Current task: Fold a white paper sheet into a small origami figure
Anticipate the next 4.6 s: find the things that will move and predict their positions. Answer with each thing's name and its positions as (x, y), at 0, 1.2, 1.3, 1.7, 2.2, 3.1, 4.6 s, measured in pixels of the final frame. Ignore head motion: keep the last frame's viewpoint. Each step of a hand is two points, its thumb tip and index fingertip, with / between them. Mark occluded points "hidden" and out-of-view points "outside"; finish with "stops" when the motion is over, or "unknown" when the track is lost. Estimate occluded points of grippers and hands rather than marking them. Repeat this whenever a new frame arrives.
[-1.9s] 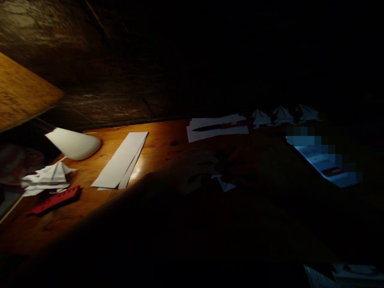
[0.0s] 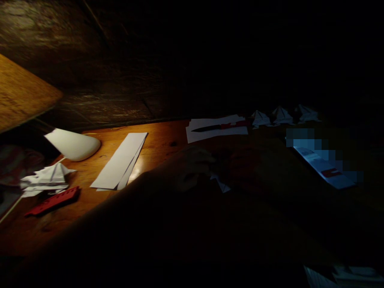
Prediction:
white folded origami paper: (221, 182) (224, 172) (224, 173) (227, 173) (226, 173) (225, 175) (222, 174)
left hand: (207, 181)/(213, 168) (213, 198)/(232, 191) (214, 199)/(232, 191) (213, 200)/(228, 191) (215, 199)/(226, 179) (220, 201)/(236, 174) (218, 196)/(231, 173)
right hand: (230, 183)/(227, 184) (234, 172)/(225, 165) (234, 172)/(225, 164) (237, 166)/(230, 162) (235, 167)/(234, 167) (237, 168)/(233, 167) (236, 175)/(230, 169)

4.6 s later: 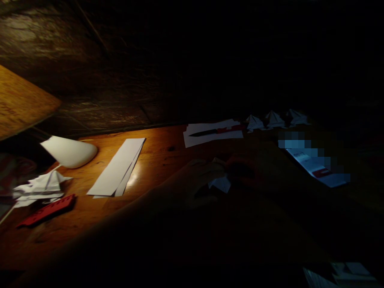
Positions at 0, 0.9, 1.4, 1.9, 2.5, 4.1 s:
right hand: (233, 178)/(227, 173) (232, 176)/(230, 176) (233, 176)/(231, 178) (236, 178)/(233, 182) (239, 178)/(232, 183) (244, 183)/(232, 185)

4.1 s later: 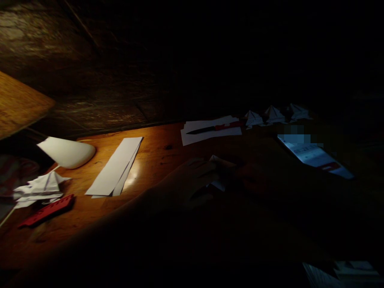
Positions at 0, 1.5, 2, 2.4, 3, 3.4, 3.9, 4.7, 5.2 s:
left hand: (212, 196)/(221, 178) (211, 196)/(224, 174) (210, 196)/(224, 173) (213, 197)/(224, 173) (213, 196)/(223, 174) (212, 197)/(224, 175) (211, 198)/(223, 176) (211, 203)/(226, 175) (214, 207)/(231, 180)
right hand: (242, 181)/(230, 183) (242, 175)/(229, 177) (242, 177)/(228, 179) (240, 177)/(228, 177) (245, 175)/(233, 177) (246, 177)/(232, 179) (246, 182)/(233, 187) (233, 167)/(227, 165) (229, 166)/(225, 166)

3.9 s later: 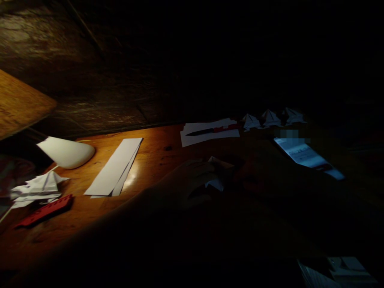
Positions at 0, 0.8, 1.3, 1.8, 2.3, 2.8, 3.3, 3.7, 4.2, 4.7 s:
white folded origami paper: (216, 177) (221, 176) (220, 179) (223, 184) (225, 185) stops
left hand: (209, 198)/(221, 177) (209, 203)/(224, 176) (212, 207)/(228, 180) (212, 217)/(228, 184) (211, 215)/(224, 194) (210, 216)/(232, 190) (210, 214)/(230, 191) stops
right hand: (244, 182)/(230, 187) (231, 168)/(225, 165) (227, 167)/(223, 167) (229, 168)/(225, 172) (227, 167)/(224, 169) (223, 166)/(223, 169) stops

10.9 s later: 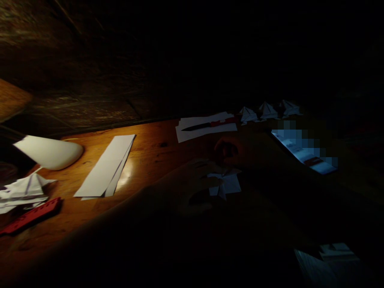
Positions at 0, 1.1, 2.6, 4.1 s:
left hand: (210, 207)/(225, 186) (210, 208)/(225, 184) (209, 207)/(223, 185) (214, 208)/(229, 177)
right hand: (224, 161)/(215, 152) (220, 165)/(215, 153) (224, 160)/(215, 151) (222, 160)/(224, 154)

